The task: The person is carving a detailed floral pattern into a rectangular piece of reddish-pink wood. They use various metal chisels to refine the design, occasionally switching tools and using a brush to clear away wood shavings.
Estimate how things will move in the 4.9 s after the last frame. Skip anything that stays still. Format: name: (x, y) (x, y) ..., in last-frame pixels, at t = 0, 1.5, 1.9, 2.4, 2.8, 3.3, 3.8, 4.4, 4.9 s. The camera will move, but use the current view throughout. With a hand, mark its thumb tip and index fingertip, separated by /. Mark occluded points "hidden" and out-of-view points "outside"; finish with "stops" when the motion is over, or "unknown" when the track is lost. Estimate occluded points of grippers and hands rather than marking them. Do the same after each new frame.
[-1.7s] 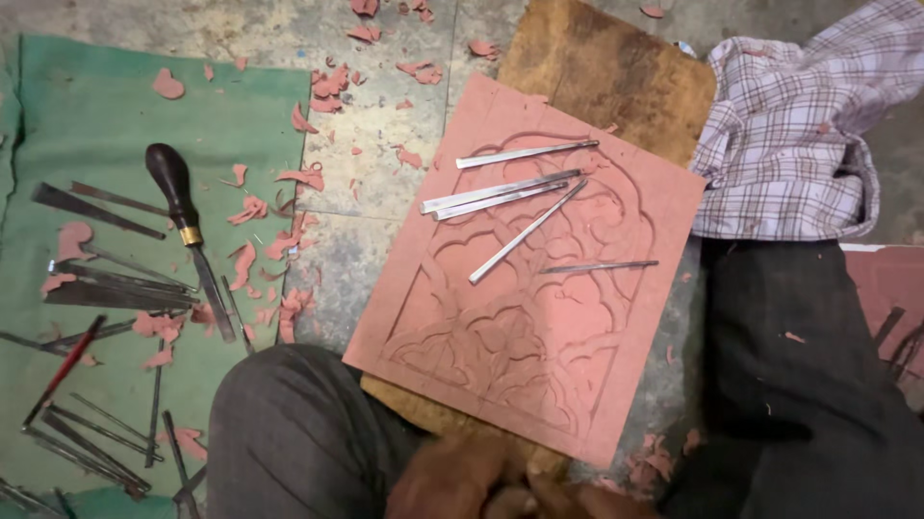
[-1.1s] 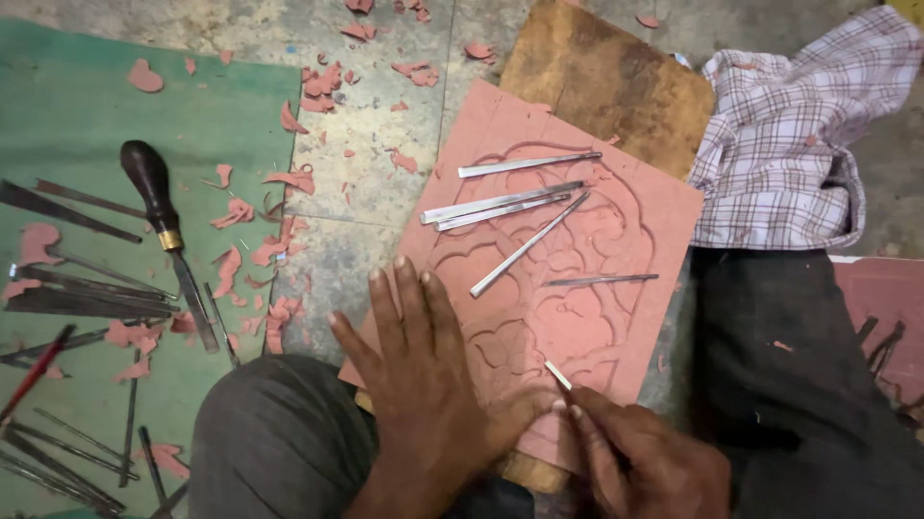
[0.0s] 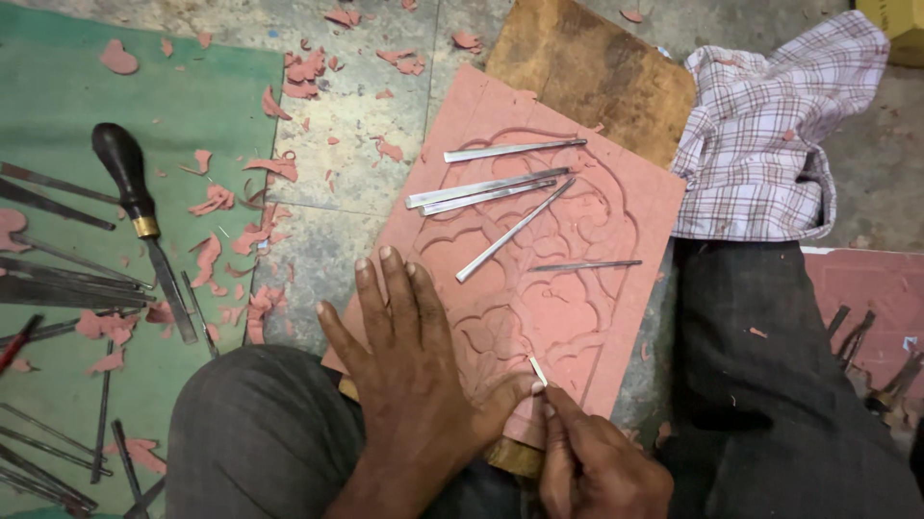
thin metal carving chisel: (541, 376) (548, 369) (556, 379) (547, 381) (538, 367) (535, 362) (537, 357) (547, 337) (538, 361)
left hand: (524, 377)/(411, 267) (531, 373)/(419, 268) (518, 349)/(504, 341) (498, 350)/(403, 268) (533, 380)/(406, 272) (530, 372)/(405, 275) (534, 364)/(400, 271) (526, 356)/(405, 268) (517, 353)/(411, 264)
right hand: (552, 412)/(559, 388) (568, 401)/(571, 376) (574, 410)/(579, 390) (559, 406)/(567, 386) (560, 398)/(559, 371) (553, 398)/(553, 371) (570, 398)/(558, 367) (587, 376)/(576, 343) (558, 389)/(556, 364)

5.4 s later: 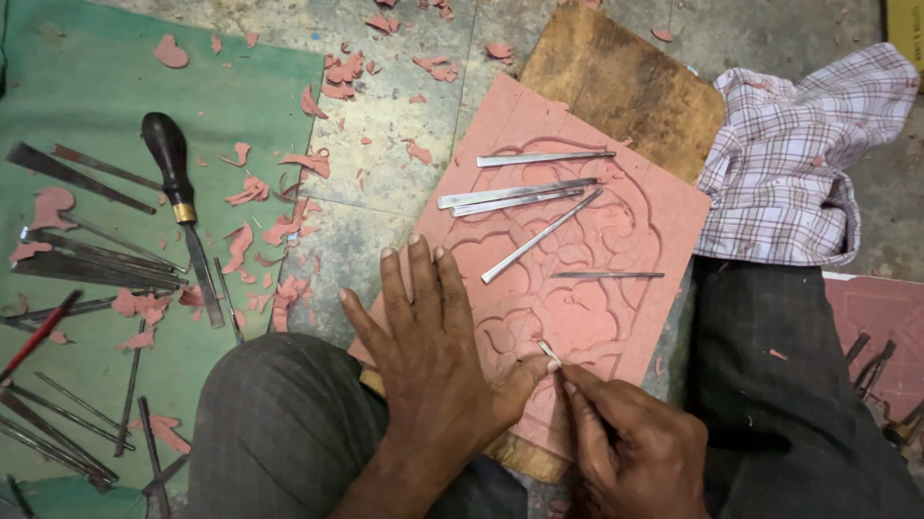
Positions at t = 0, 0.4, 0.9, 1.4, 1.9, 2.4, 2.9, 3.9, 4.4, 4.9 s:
thin metal carving chisel: (553, 356) (552, 354) (541, 340) (553, 362) (552, 350) (551, 350) (544, 346) (544, 343) stops
left hand: (539, 360)/(442, 261) (539, 353)/(441, 258) (531, 352)/(443, 253) (521, 313)/(442, 209) (541, 354)/(454, 236) (538, 354)/(452, 234) (535, 348)/(449, 237) (531, 347)/(449, 236) (527, 352)/(450, 236) (542, 353)/(451, 239)
right hand: (576, 390)/(573, 361) (567, 388)/(566, 363) (547, 380)/(553, 346) (566, 400)/(571, 372) (558, 384)/(563, 360) (556, 390)/(562, 365) (545, 388)/(552, 357) (533, 388)/(546, 350) (597, 407)/(596, 361) (568, 396)/(561, 350)

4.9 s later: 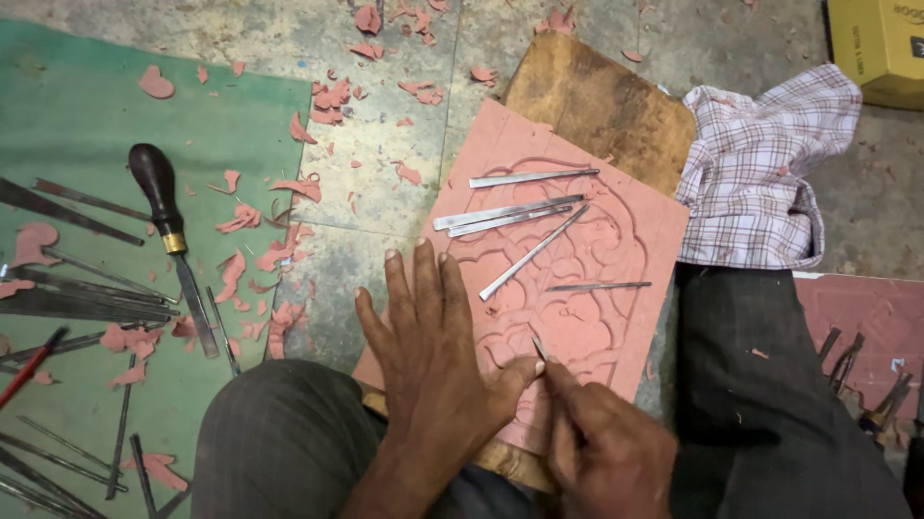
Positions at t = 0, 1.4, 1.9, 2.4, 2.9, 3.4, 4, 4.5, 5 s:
thin metal carving chisel: (541, 352) hidden (574, 381) outside (482, 324) (493, 322) (522, 307) (513, 304) (517, 311)
left hand: (534, 364)/(441, 260) (527, 363)/(437, 258) (491, 345)/(503, 295) (511, 499)/(512, 473) (502, 319)/(490, 320) (501, 313)/(491, 323) (528, 302)/(509, 301) (520, 296)/(508, 294) (524, 304)/(514, 304)
right hand: (561, 404)/(551, 360) (629, 327)/(622, 284) (594, 407)/(601, 386) outside/(558, 480) (813, 451)/(836, 426) (826, 457)/(846, 439) (834, 459)/(848, 446) (837, 451)/(848, 438) (832, 457)/(846, 449)

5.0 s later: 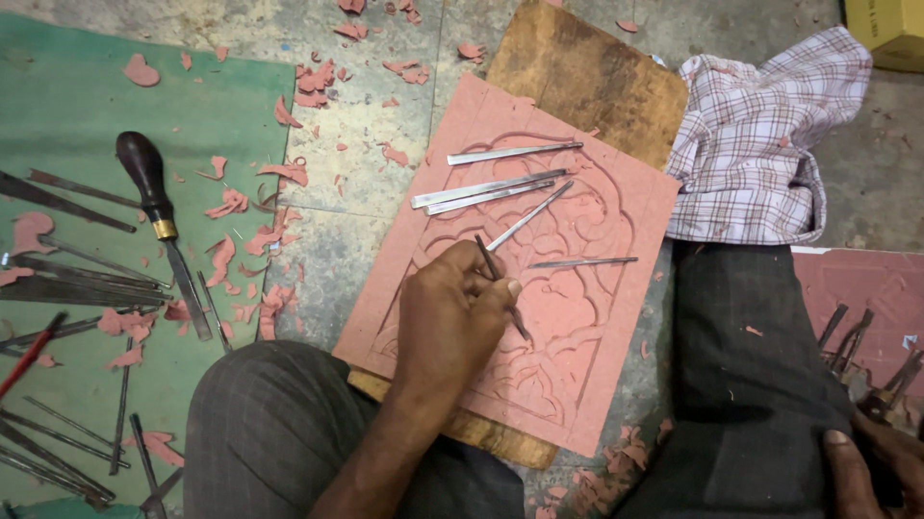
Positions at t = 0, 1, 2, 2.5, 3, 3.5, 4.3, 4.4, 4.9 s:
thin metal carving chisel: (502, 290) (509, 281) (494, 296) (524, 303) (516, 304) (531, 295) (532, 294) (534, 294) (541, 303)
left hand: (510, 282)/(499, 283) (519, 280)/(502, 269) (507, 303)/(495, 298) (537, 319)/(522, 316) (528, 317)/(515, 309) (540, 324)/(530, 299) (544, 321)/(532, 295) (545, 319)/(532, 296) (545, 323)/(540, 309)
right hand: (836, 441)/(852, 433) (831, 442)/(851, 437) (830, 445)/(846, 438) (833, 439)/(848, 432) (825, 435)/(840, 422) stops

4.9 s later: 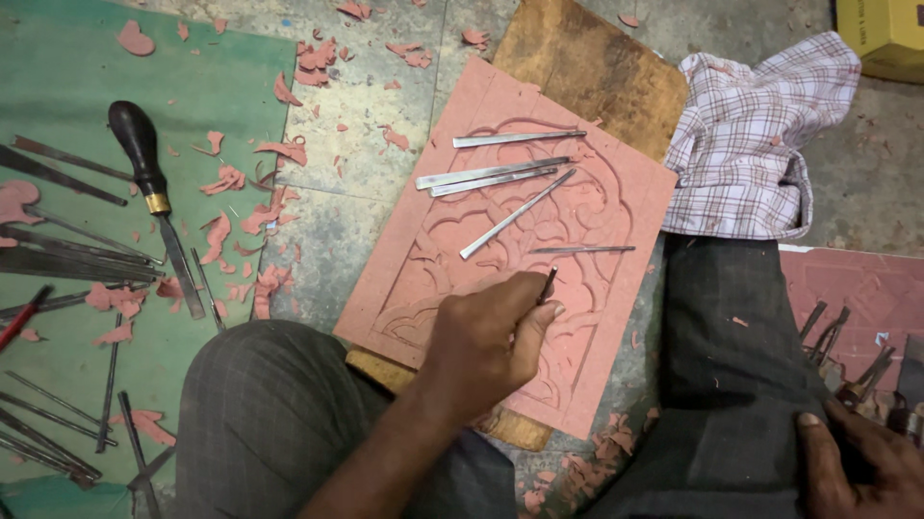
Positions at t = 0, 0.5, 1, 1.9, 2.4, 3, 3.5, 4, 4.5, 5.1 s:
thin metal carving chisel: (547, 288) (527, 279) (541, 366) (566, 510) outside (596, 434) (552, 399) (545, 391) (583, 395) (550, 390)
left hand: (550, 309)/(546, 294) (537, 296)/(535, 276) (500, 265)/(488, 258) outside/(559, 513) outside (530, 453)/(455, 337) (552, 409)/(453, 301) (545, 401)/(452, 305) (553, 392)/(542, 388) (465, 340)/(443, 304)
right hand: (809, 425)/(830, 414) (807, 424)/(833, 417) (810, 426)/(834, 416) (806, 422)/(821, 416) outside/(635, 467) (616, 470)/(620, 440) (562, 436)/(569, 409) (554, 420)/(559, 395) (595, 428)/(602, 399) (566, 416)/(563, 385)

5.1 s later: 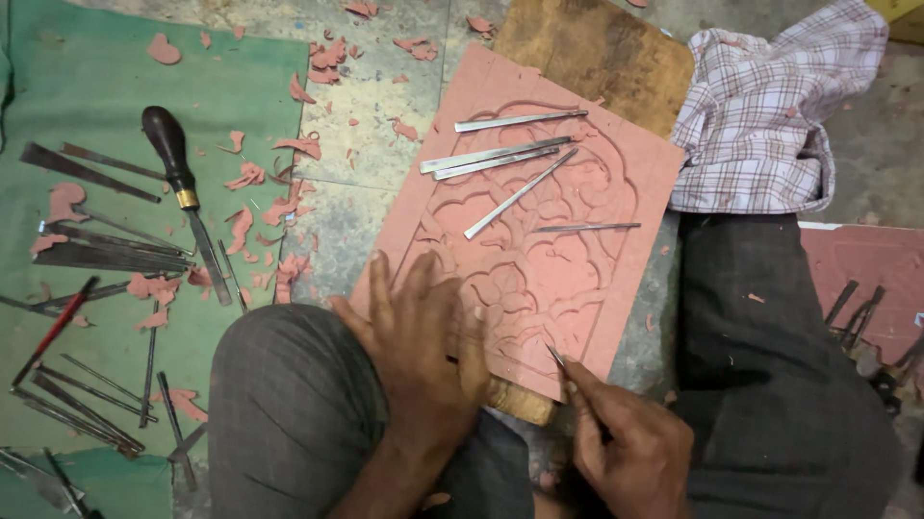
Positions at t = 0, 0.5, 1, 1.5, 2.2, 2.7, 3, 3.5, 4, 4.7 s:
thin metal carving chisel: (560, 365) (596, 361) (631, 346) (676, 348) (621, 350) (628, 358) (617, 352) (609, 341) (620, 349) hidden
carved reddish-pink panel: (515, 228) (528, 232) (535, 228) (545, 230) stops
brown wooden support board: (595, 59) (587, 49) (545, 28) (562, 40) stops
left hand: (474, 314)/(453, 279) (431, 298)/(378, 267) (445, 354)/(402, 302) (612, 454)/(625, 397) (584, 399)/(537, 327) (589, 379)/(522, 297) (576, 373)/(494, 295) (577, 372)/(497, 295) (581, 368)/(499, 290) (585, 434)/(590, 418)
right hand: (576, 391)/(572, 358) (615, 391)/(617, 360) (646, 376)/(652, 346) (686, 372)/(686, 346) (639, 368)/(639, 344) (659, 388)/(650, 356) (642, 388)/(630, 352) (636, 368)/(623, 337) (646, 381)/(638, 348) (773, 472)/(798, 421)

